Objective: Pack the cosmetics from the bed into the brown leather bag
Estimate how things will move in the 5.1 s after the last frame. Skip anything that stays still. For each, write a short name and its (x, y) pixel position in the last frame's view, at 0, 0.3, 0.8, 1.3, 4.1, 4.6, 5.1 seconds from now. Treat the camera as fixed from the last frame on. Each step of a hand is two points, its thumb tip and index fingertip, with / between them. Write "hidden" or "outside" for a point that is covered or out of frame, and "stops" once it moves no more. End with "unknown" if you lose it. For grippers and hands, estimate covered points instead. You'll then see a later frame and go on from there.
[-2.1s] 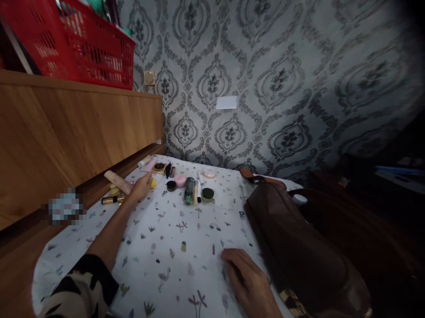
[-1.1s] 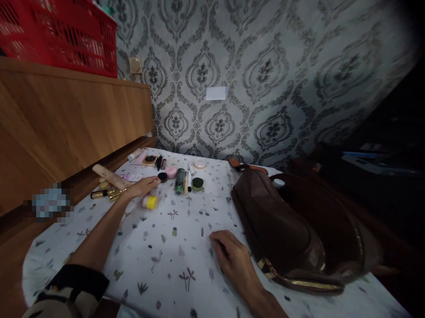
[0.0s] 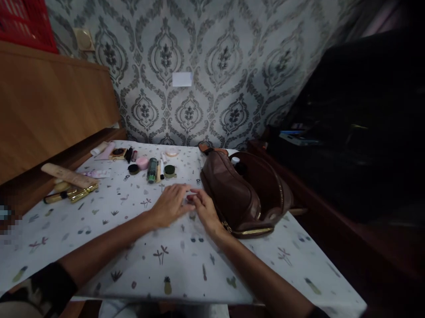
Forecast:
small bottle with yellow cap: (164, 203) (177, 205) (178, 207) (198, 195) (241, 194) (235, 194) hidden
brown leather bag: (240, 193) (240, 193) (240, 193) (240, 193) (239, 201) stops
left hand: (193, 206)/(191, 190) (188, 212)/(185, 189) (181, 217)/(183, 206) (197, 188)/(198, 186) (245, 196)/(243, 201) stops
right hand: (192, 198)/(188, 193) (191, 199)/(186, 196) (179, 209)/(178, 200) (201, 192)/(194, 189) (254, 210)/(251, 204) (233, 197)/(237, 195) (251, 205)/(241, 200)

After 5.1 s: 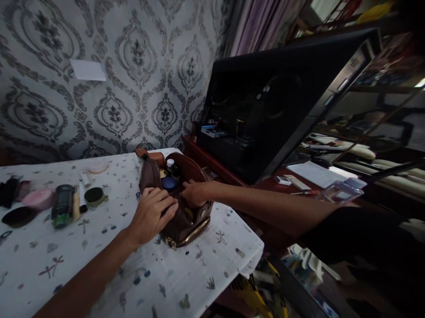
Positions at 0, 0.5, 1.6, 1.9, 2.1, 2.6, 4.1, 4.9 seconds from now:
right hand: (188, 204)/(180, 200) (190, 212)/(178, 209) (173, 200)/(168, 196) (173, 201)/(169, 200) (174, 200)/(170, 198) (175, 198)/(175, 187) (187, 213)/(181, 196) (186, 216)/(178, 195)

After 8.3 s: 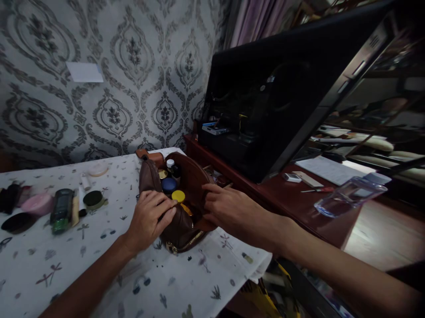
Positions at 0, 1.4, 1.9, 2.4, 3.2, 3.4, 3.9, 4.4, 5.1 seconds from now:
round pink jar: (38, 205) (38, 205) (38, 205) (38, 205) (38, 205) (38, 205) (42, 202) (39, 211) (33, 218)
left hand: (174, 207)/(180, 205) (174, 205)/(178, 206) (173, 206)/(179, 202) (166, 216)/(170, 194) (67, 217)/(72, 202) (58, 212)/(63, 198) (47, 202)/(39, 192) (28, 200)/(31, 203) (42, 222)/(41, 206)

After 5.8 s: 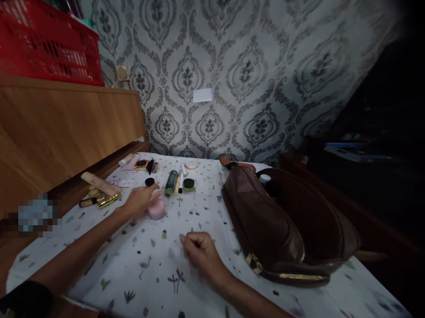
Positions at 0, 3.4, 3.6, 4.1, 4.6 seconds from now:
round pink jar: (156, 208) hidden hidden hidden (306, 207)
brown leather bag: (282, 225) (291, 228) (286, 229) (289, 228) hidden
left hand: (160, 192)/(159, 191) (285, 267)/(301, 238) (279, 262)/(292, 237) (275, 236)/(292, 230) unknown

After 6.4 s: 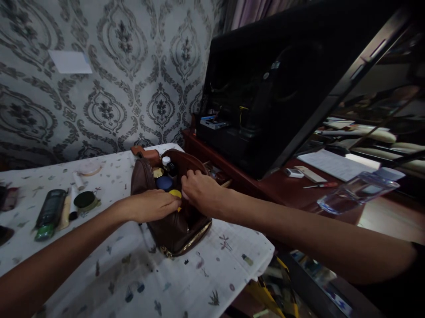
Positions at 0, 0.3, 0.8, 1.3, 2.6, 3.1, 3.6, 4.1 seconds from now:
left hand: (179, 203)/(168, 215) (183, 206)/(179, 212) (178, 203)/(170, 214) (178, 203)/(170, 213) (170, 200)/(164, 211) (175, 209)/(154, 208) (185, 223)/(165, 211) (178, 218)/(166, 213)
right hand: (192, 191)/(188, 185) (193, 190)/(190, 184) (190, 193)/(188, 187) (187, 196)/(186, 191) (186, 208)/(186, 204) (184, 209)/(184, 205) (182, 216)/(183, 204) (186, 214)/(183, 204)

